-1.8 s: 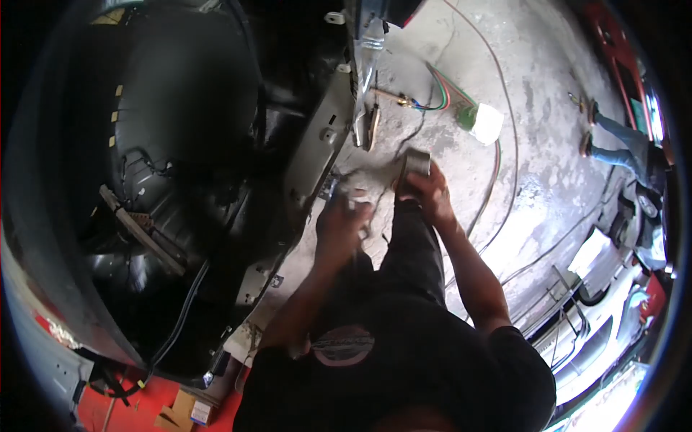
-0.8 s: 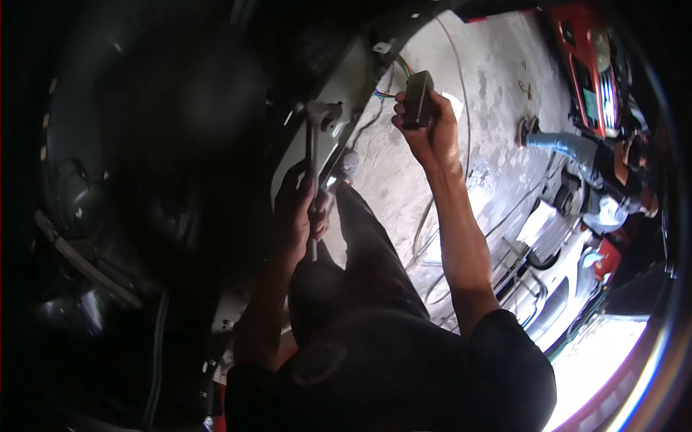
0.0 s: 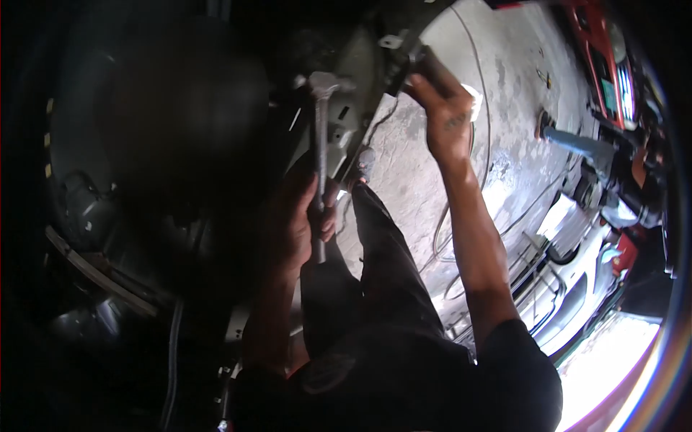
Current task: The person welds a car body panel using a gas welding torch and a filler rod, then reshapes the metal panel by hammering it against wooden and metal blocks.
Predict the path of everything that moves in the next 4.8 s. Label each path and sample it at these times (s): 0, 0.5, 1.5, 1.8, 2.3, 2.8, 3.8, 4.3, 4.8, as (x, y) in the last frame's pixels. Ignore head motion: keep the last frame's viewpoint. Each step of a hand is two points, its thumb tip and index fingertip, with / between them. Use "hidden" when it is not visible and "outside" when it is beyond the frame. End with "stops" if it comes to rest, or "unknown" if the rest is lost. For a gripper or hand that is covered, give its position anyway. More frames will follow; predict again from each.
steel ball-peen hammer: (321, 146) (337, 94) (356, 86) (368, 83) (363, 97) (389, 167) (424, 178) (396, 137) (388, 116)
rectangular metal dolly block: (409, 67) (410, 73) (419, 76) (420, 76) (408, 74) (416, 156) (327, 118) (352, 64) (354, 64)
left hand: (310, 170)/(330, 158) (326, 122)/(348, 115) (357, 149)/(338, 90) (366, 158)/(350, 94) (358, 141)/(349, 99) (393, 208)/(372, 182) (334, 137)/(319, 100) (357, 72)/(344, 46) (362, 74)/(351, 49)
right hand: (416, 78)/(423, 55) (418, 68)/(431, 47) (422, 73)/(435, 52) (423, 72)/(434, 53) (416, 73)/(424, 47) (433, 160)/(416, 127) (413, 181)/(405, 172) (394, 158)/(382, 155) (386, 137)/(381, 140)

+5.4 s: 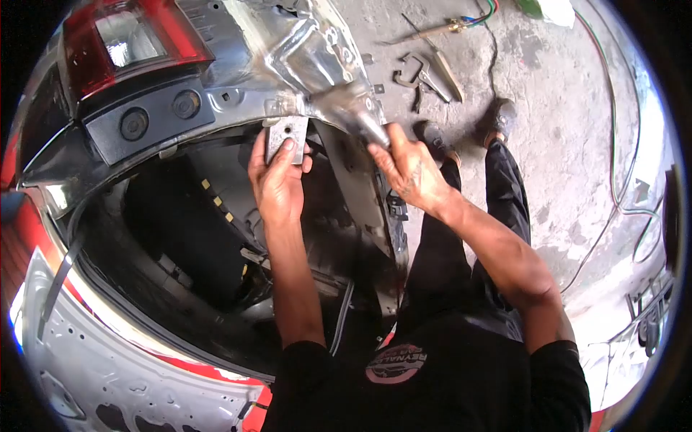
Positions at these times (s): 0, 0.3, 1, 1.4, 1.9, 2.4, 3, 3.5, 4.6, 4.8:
steel ball-peen hammer: (370, 126) (386, 74) (351, 74) (365, 68) (373, 247) (358, 265) (308, 193) (326, 143) (328, 139) (332, 129)
rectangular metal dolly block: (287, 138) (282, 134) (279, 133) (288, 138) (371, 202) (382, 90) (313, 84) (330, 97) (337, 95) (337, 97)
left hand: (289, 141)/(282, 121) (282, 133)/(277, 116) (273, 128)/(273, 113) (280, 141)/(282, 127) (355, 219)/(368, 191) (347, 239)/(358, 225) (311, 225)/(329, 185) (336, 173)/(349, 149) (347, 168)/(358, 158) (352, 155)/(361, 147)
right hand: (372, 150)/(388, 144) (393, 113)/(392, 84) (375, 86)/(368, 70) (391, 102)/(389, 72) (392, 238)/(386, 210) (378, 97)/(387, 86) (297, 92)/(308, 70) stops

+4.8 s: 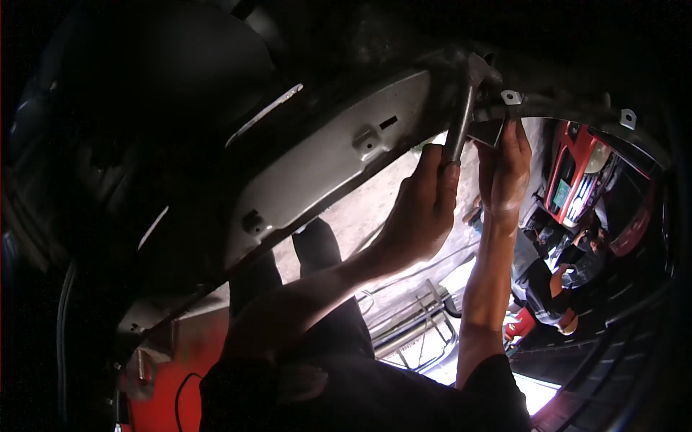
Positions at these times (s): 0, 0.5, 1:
left hand: (457, 170)/(451, 167) (452, 175)/(448, 173) (448, 182)/(442, 179)

